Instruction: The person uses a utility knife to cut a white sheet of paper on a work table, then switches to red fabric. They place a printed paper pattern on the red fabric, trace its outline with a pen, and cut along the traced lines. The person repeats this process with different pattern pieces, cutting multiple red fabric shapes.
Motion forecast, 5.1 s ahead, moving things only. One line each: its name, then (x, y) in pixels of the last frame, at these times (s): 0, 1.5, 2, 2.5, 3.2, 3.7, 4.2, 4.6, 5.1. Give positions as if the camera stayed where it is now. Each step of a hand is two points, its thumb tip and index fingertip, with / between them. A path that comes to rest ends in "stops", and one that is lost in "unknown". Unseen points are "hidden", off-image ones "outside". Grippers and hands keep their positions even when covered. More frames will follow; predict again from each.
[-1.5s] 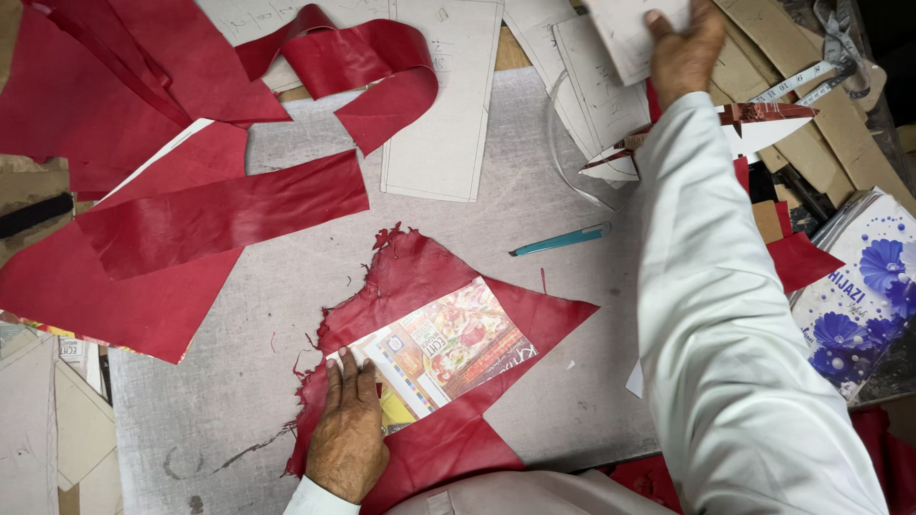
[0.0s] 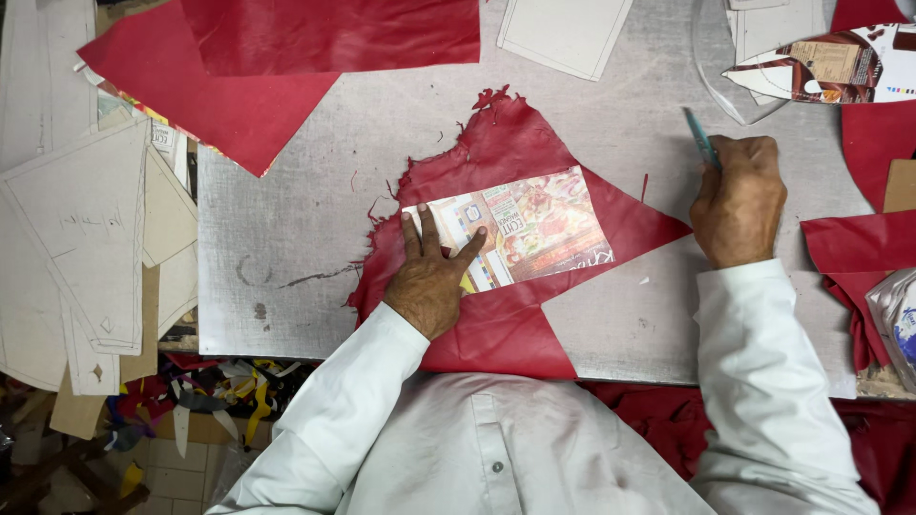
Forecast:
teal utility knife: (703, 142) (539, 197) (683, 170) (619, 285) (601, 284) (600, 284) (598, 283) (603, 282) (608, 206)
left hand: (452, 293)/(481, 231) (460, 301)/(474, 244) (466, 295)/(476, 241) (448, 307)/(445, 231) (448, 307)/(435, 226) (448, 303)/(433, 222) (450, 303)/(436, 222) (453, 299)/(439, 225) (568, 259)/(575, 186)
right hand: (709, 169)/(706, 150) (472, 219)/(452, 202) (618, 183)/(590, 176) (586, 268)/(604, 233) (588, 270)/(596, 249) (587, 270)/(598, 249) (590, 272)/(601, 247) (595, 273)/(614, 247) (601, 215)/(608, 182)

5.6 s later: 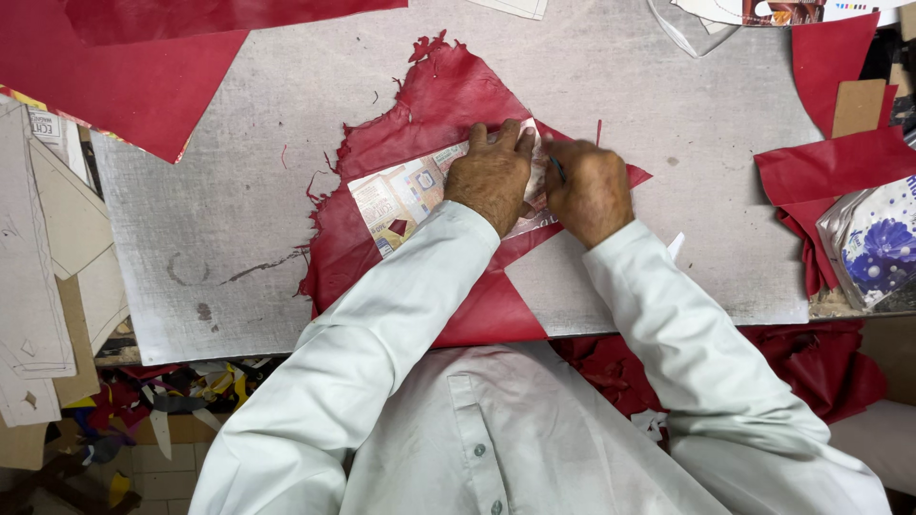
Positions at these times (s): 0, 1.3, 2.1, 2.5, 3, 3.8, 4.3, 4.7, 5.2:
teal utility knife: (555, 167) (570, 229) (560, 233) (569, 222) (570, 223) (561, 258) (375, 212) (378, 215) (407, 291)
left hand: (524, 215)/(526, 130) (405, 280)/(379, 222) (402, 279)/(372, 226) (401, 279)/(370, 225) (399, 276)/(370, 225) (346, 218)/(349, 194) (391, 178)/(429, 170) (394, 179)/(432, 174) (399, 180)/(438, 173)
right hand: (551, 163)/(544, 141) (537, 228)/(559, 189) (533, 231)/(550, 188) (535, 231)/(548, 185) (533, 231)/(545, 187) (552, 256)/(549, 225) (366, 212)/(358, 178) (368, 215)/(363, 188) (397, 289)/(392, 261)

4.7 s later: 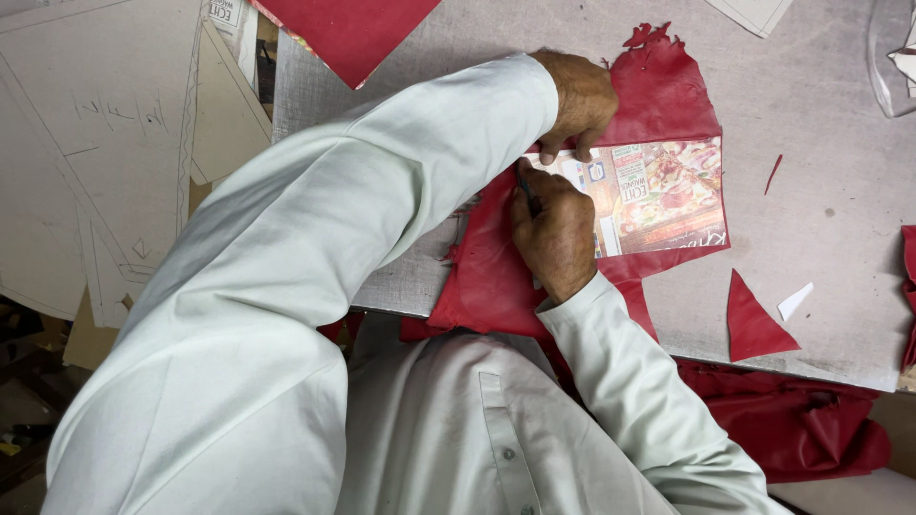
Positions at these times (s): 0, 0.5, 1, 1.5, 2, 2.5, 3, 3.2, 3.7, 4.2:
teal utility knife: (530, 195) (537, 278) (552, 282) (626, 273) (750, 247) (632, 305) (622, 307) (636, 301) (674, 173) (718, 415)
printed cardboard pattern: (627, 199) (627, 199) (627, 199) (627, 199) (627, 199) (632, 204) (714, 112) outside stops
large red leather hide: (490, 283) (490, 283) (490, 283) (490, 283) (490, 283) (490, 283) (490, 283) (490, 283) (490, 283) (507, 294)
ragged red leather offcut: hidden hidden hidden hidden hidden (628, 96) (628, 96) (628, 96) (636, 218) hidden
left hand: (542, 160)/(579, 164) (539, 161)/(578, 163) (547, 187)/(557, 168) (531, 206)/(584, 156) (522, 233)/(574, 165) (548, 202)/(562, 161) outside (551, 52)/outside (577, 225)/(586, 193) (460, 287)/(434, 257)
right hand: (519, 192)/(523, 162) (527, 273)/(528, 244) (562, 294)/(545, 269) (557, 282)/(538, 264) (737, 268)/(706, 246) (611, 292)/(637, 256) (610, 285)/(632, 271) (619, 274)/(642, 255) (669, 188)/(681, 166) (698, 423)/(711, 387)

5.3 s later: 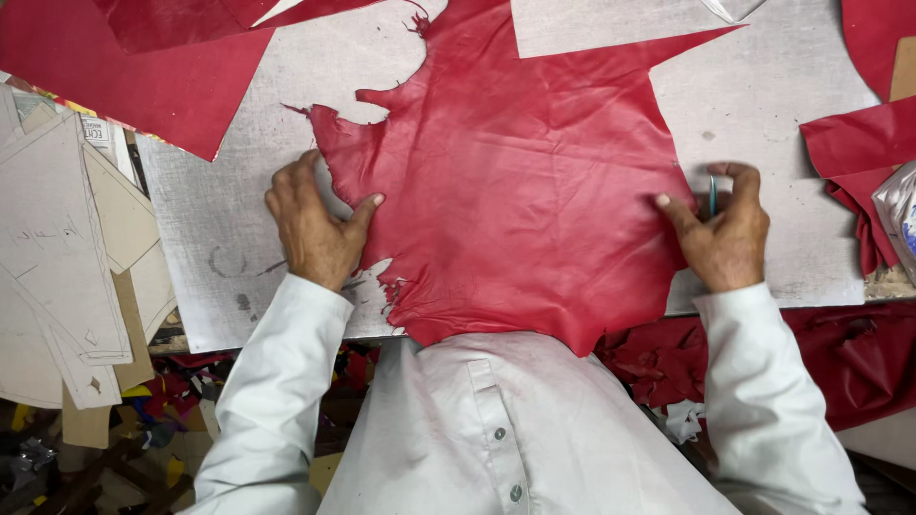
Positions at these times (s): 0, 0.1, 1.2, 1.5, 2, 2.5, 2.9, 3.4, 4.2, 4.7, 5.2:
teal utility knife: (713, 197) (707, 223) (663, 277) (716, 249) (679, 171) (648, 130) (699, 93) stops
large red leather hide: (508, 193) (510, 192) (496, 262) (564, 244) (522, 239) (516, 214) (514, 216) (524, 202) (524, 202) (503, 210) (510, 201)
left hand: (383, 199)/(323, 151) (374, 210)/(318, 171) (427, 191)/(390, 160) (506, 192)/(482, 186) (405, 232)/(404, 224) (394, 143)/(402, 132) (407, 152)/(408, 130) (368, 140)/(356, 104) (326, 258)/(299, 248) (490, 237)/(471, 166) (545, 329)/(570, 293)
right hand: (658, 198)/(714, 169) (663, 224)/(713, 200) (628, 266)/(644, 274) (685, 235)/(714, 244) (642, 159)/(666, 161) (606, 142)/(652, 132) (550, 205)/(626, 101) (356, 279)/(370, 158) (410, 272)/(431, 173) (478, 247)/(549, 162) (622, 213)/(706, 173)

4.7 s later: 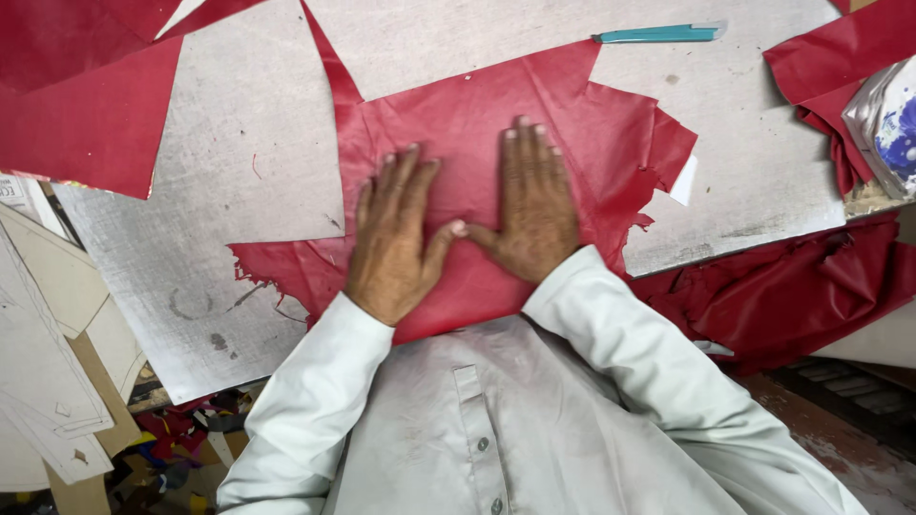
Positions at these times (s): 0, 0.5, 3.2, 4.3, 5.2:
large red leather hide: (472, 193) (478, 183) (478, 183) (494, 259) (493, 265)
long white paper pattern: outside outside outside (479, 200) (491, 178)
left hand: (464, 224)/(431, 153) (537, 307)/(556, 265) (426, 271)/(420, 219) (363, 204)/(331, 182) (382, 193)/(349, 163)
right hand: (454, 234)/(512, 132) (595, 172)/(673, 116) outside (700, 112)/(706, 116) (572, 238)/(600, 183)

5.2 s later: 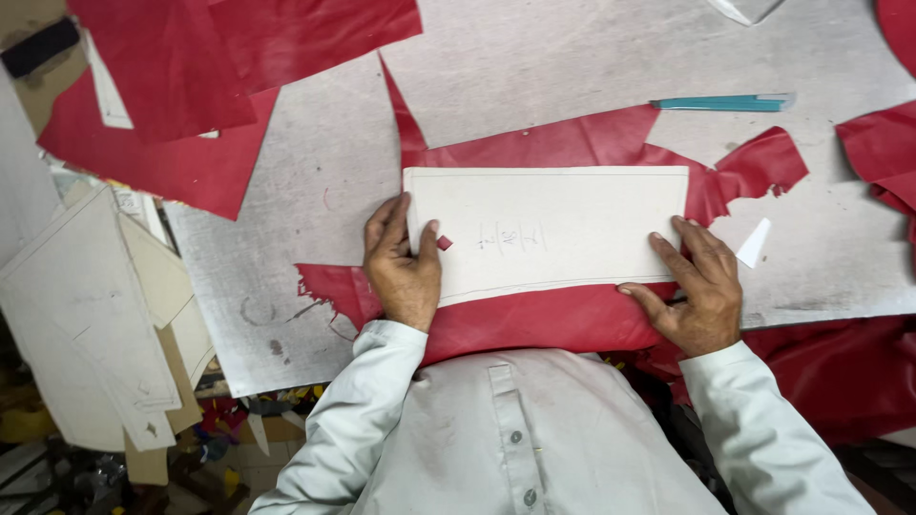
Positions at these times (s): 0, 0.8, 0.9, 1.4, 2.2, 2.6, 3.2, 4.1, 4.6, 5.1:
long white paper pattern: (544, 230) (550, 214) (551, 213) (543, 219) (541, 222) (544, 216) (541, 224) (540, 214) (531, 216) (544, 215)
left hand: (437, 229)/(410, 198) (409, 130)/(373, 89) (424, 173)/(383, 121) (419, 298)/(412, 165) (410, 317)/(421, 181) (407, 314)/(417, 177) (409, 315)/(422, 176) (549, 279)/(586, 207) (612, 277)/(666, 213) (546, 235)/(542, 197)
right hand: (620, 290)/(655, 240) (620, 284)/(652, 241) (619, 285)/(652, 243) (620, 284)/(652, 236) (622, 282)/(676, 225) (628, 279)/(679, 223) (629, 280)/(667, 230) (692, 276)/(732, 258) (681, 257)/(726, 237) (733, 142)/(744, 109)

